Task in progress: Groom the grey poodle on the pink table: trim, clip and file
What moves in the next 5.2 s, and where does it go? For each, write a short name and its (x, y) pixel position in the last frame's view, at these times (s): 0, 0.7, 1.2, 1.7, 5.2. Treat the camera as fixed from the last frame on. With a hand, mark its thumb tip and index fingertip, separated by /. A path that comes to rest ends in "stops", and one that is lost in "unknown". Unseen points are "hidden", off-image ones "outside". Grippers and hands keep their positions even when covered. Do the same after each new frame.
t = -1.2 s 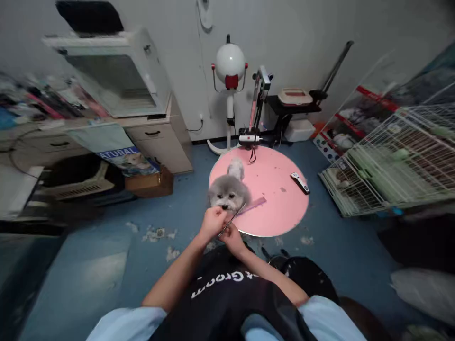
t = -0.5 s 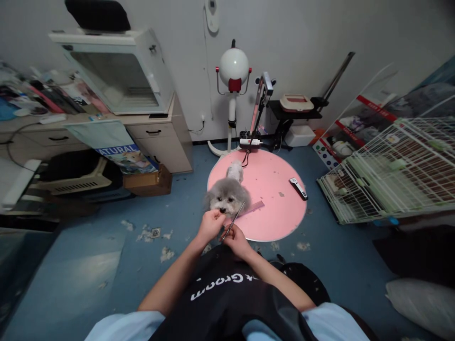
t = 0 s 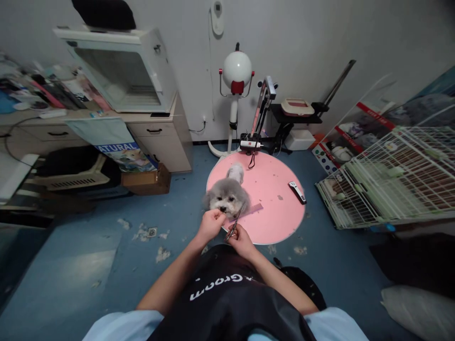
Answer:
metal grooming scissors: (234, 226) (237, 220) (241, 215) (233, 223) hidden
grey poodle: (227, 197) (225, 194) (224, 195) (223, 195) (216, 197)
left hand: (224, 216)/(223, 222) (223, 214)/(221, 220) (222, 213)/(221, 220) (226, 212)/(224, 216) (226, 216)/(226, 212)
right hand: (226, 240)/(229, 231) (231, 232)/(232, 222) (238, 228)/(235, 218) (226, 238)/(228, 229) (224, 242)/(219, 227)

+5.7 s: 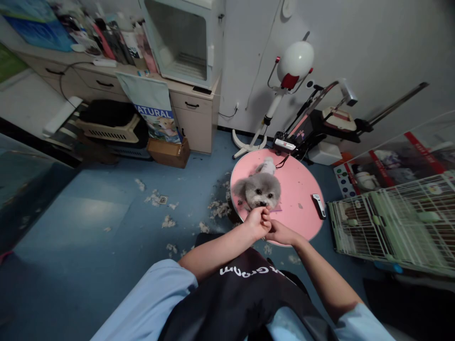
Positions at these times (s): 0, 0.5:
right hand: (265, 238)/(258, 230) (274, 234)/(268, 231)

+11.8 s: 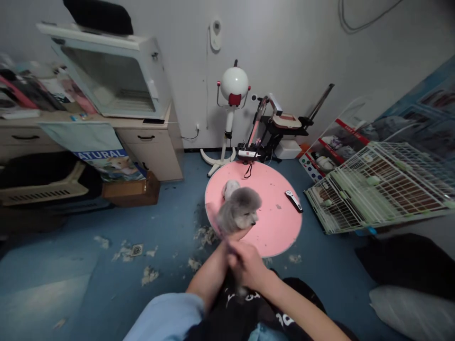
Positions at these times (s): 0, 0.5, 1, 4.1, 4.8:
metal grooming scissors: hidden (273, 242) (265, 233) (255, 202) (252, 203)
purple grooming comb: (230, 250) (265, 235) (261, 233) stops
grey poodle: hidden (231, 204) (231, 198) (239, 188) (237, 190)
right hand: (231, 260)/(227, 252) (265, 243)/(260, 245) (256, 248)/(258, 246) (257, 212)/(255, 209) (254, 213)/(253, 208)

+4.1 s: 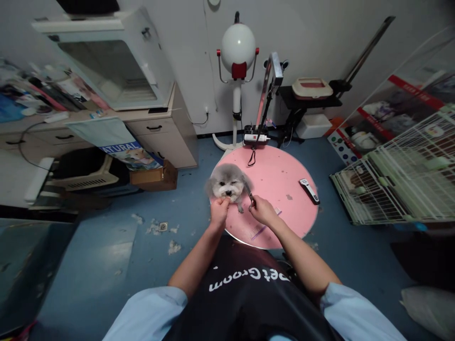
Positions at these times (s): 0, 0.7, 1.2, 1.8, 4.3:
metal grooming scissors: (251, 197) (247, 198) (252, 189) (223, 184) (256, 208)
grey poodle: (228, 183) (226, 185) (221, 185) (210, 188) (228, 184)
right hand: (252, 207)/(251, 204) (248, 209)/(248, 204) (254, 204)/(254, 199) (234, 180)/(236, 177) (247, 219)/(249, 217)

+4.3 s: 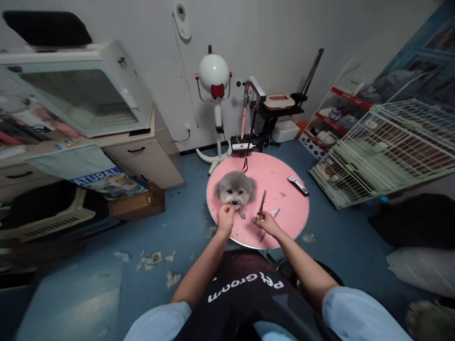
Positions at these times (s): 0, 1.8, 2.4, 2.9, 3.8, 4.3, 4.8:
metal grooming scissors: (261, 208) (281, 196) (251, 186) (255, 176) (279, 203) (251, 194) (244, 185)
purple grooming comb: (271, 221) (274, 196) (235, 193) (239, 188) (268, 221) stops
grey poodle: (235, 189) (232, 191) (227, 196) (228, 198) (230, 192) stops
left hand: (235, 206)/(234, 212) (233, 208)/(233, 213) (228, 211)/(228, 217) (228, 212)/(227, 219) (238, 206)/(236, 212) stops
right hand: (255, 220)/(256, 219) (267, 198)/(267, 203) (247, 192)/(253, 193) (250, 180)/(258, 184) (270, 210)/(275, 216) (256, 201)/(255, 196) (261, 189)/(259, 187)

